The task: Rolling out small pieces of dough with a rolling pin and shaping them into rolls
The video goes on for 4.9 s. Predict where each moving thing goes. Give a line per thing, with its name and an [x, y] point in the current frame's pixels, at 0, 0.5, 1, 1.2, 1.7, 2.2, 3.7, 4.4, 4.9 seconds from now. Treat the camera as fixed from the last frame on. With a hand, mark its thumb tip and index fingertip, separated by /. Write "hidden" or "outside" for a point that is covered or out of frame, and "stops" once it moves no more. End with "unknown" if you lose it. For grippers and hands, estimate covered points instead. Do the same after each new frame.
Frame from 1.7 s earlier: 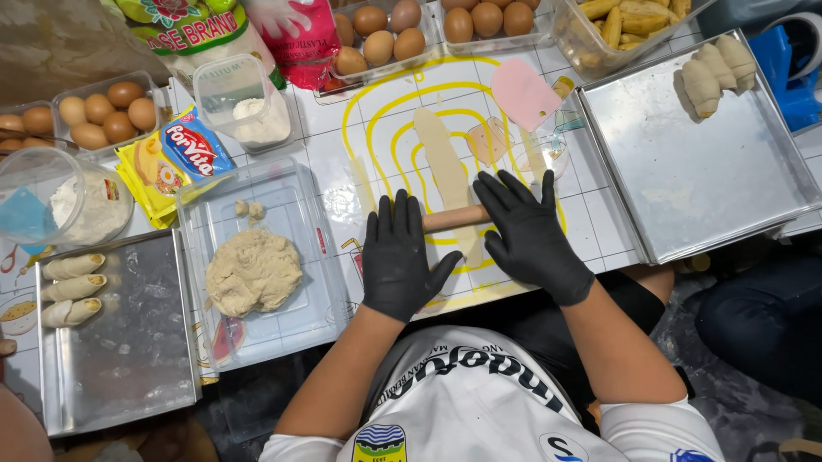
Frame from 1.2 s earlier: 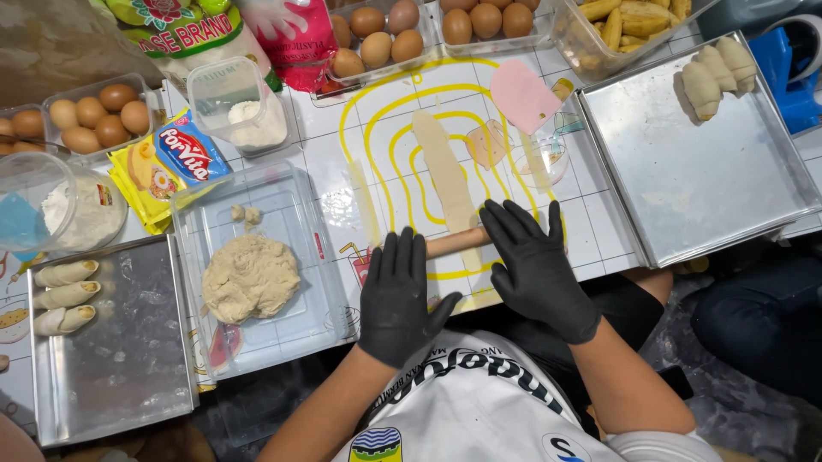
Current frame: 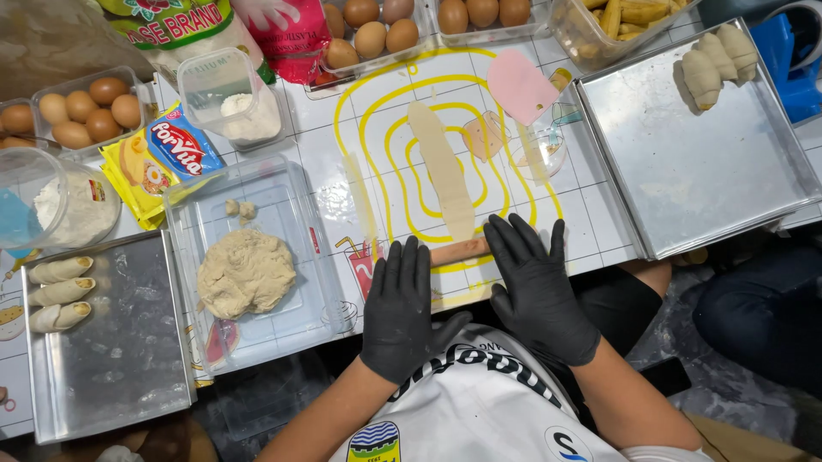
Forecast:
wooden rolling pin: [461, 250] [462, 252] [461, 241] [466, 266] [469, 248] [533, 141] [535, 127] stops
left hand: [472, 317]/[424, 249] [471, 326]/[427, 250] [470, 291]/[423, 224] [477, 334]/[435, 267] [440, 392]/[440, 344] [506, 288]/[475, 217] [494, 265]/[468, 210] stops
right hand: [498, 293]/[485, 228] [497, 294]/[485, 226] [490, 269]/[479, 204] [496, 306]/[490, 243] [519, 247]/[513, 229] [550, 175]/[561, 151] [427, 110]/[414, 104] [412, 103]/[410, 99] [414, 102]/[412, 101]

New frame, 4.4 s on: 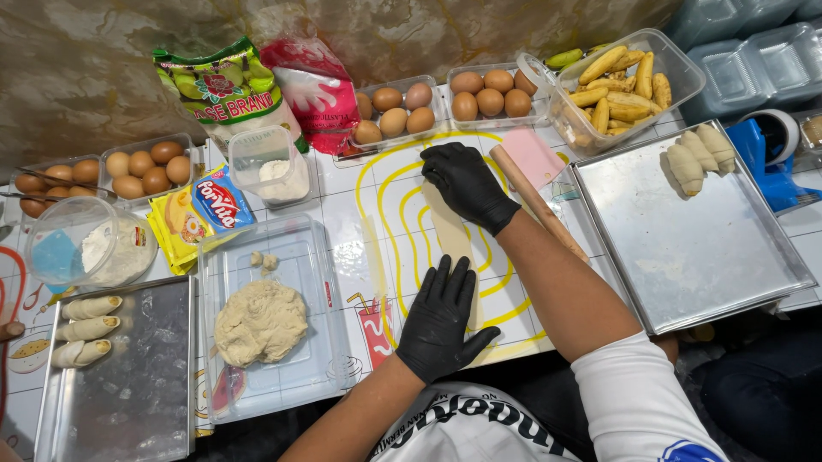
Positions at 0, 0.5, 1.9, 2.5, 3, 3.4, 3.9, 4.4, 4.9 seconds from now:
flat dough strip: [453, 236] [453, 236] [454, 241] [454, 241] [454, 242] [456, 246] [465, 259] stops
left hand: [499, 329]/[475, 273] [498, 329]/[474, 274] [498, 329]/[474, 273] [499, 328]/[474, 273] [499, 327]/[474, 275] [495, 322]/[475, 275] [448, 225]/[420, 194] [455, 218]/[451, 212] [449, 220]/[448, 222]
right hand: [428, 176]/[426, 172] [430, 175]/[428, 175] [437, 183]/[430, 181] [444, 185]/[438, 183] stops

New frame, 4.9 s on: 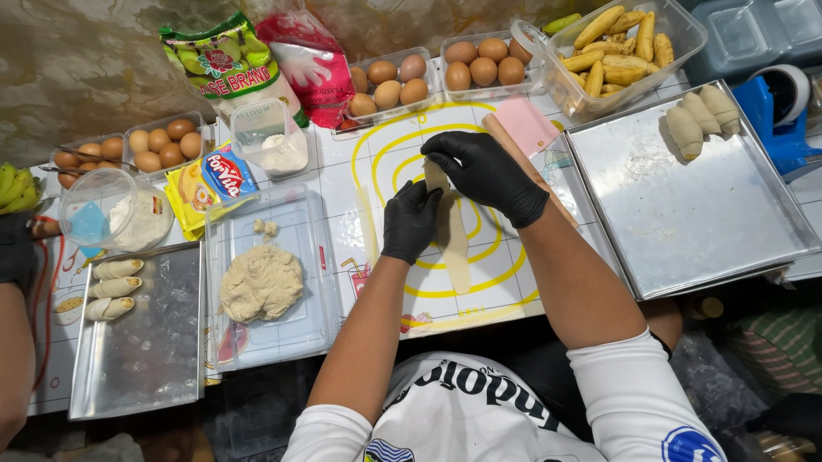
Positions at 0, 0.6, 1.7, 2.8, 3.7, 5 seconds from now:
left hand: [439, 189]/[438, 192] [436, 195]/[439, 192] [452, 204]/[442, 182] [447, 201]/[437, 215] [449, 208]/[441, 199] [449, 211]/[428, 230]

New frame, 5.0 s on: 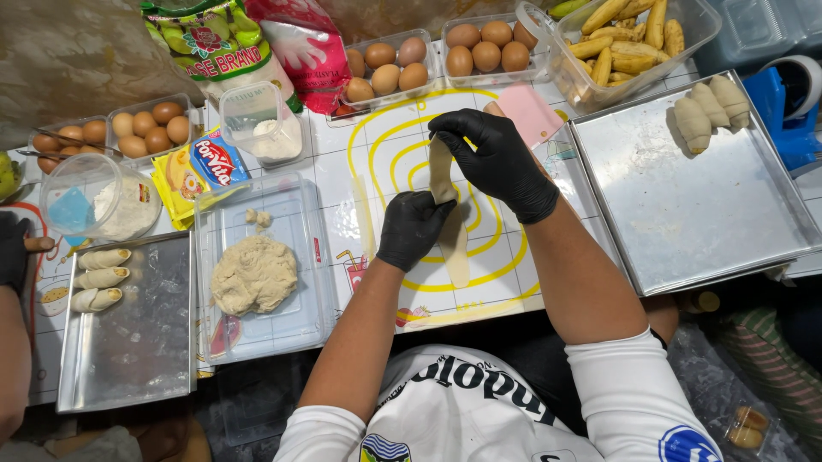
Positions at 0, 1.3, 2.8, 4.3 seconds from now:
flat dough strip: [451, 209] [446, 197] [454, 221] [471, 247]
left hand: [450, 204]/[429, 222] [453, 215]/[449, 225] [472, 256]/[474, 251] [471, 293]/[485, 261]
right hand: [436, 131]/[429, 130] [439, 130]/[432, 127] [436, 142]/[431, 137] [478, 185]/[458, 184]

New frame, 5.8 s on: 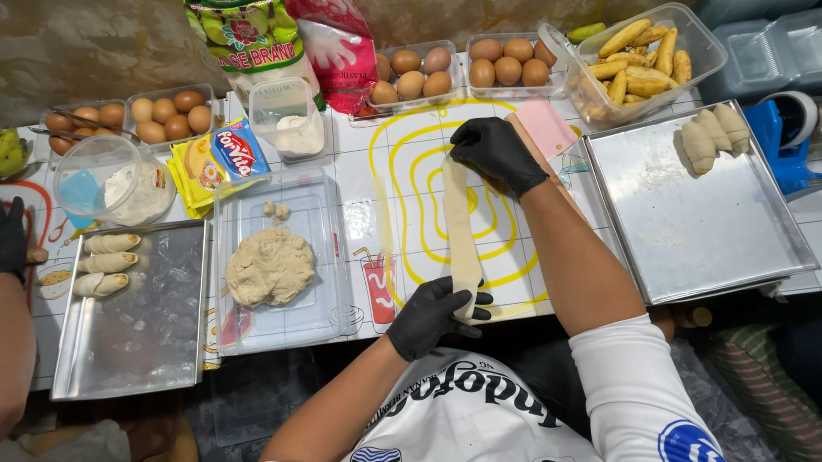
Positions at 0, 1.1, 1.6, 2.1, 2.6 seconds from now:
right hand: [452, 156]/[451, 142] [649, 98]/[656, 72] [635, 88]/[654, 76] [642, 88]/[658, 64] [681, 70]/[675, 61]

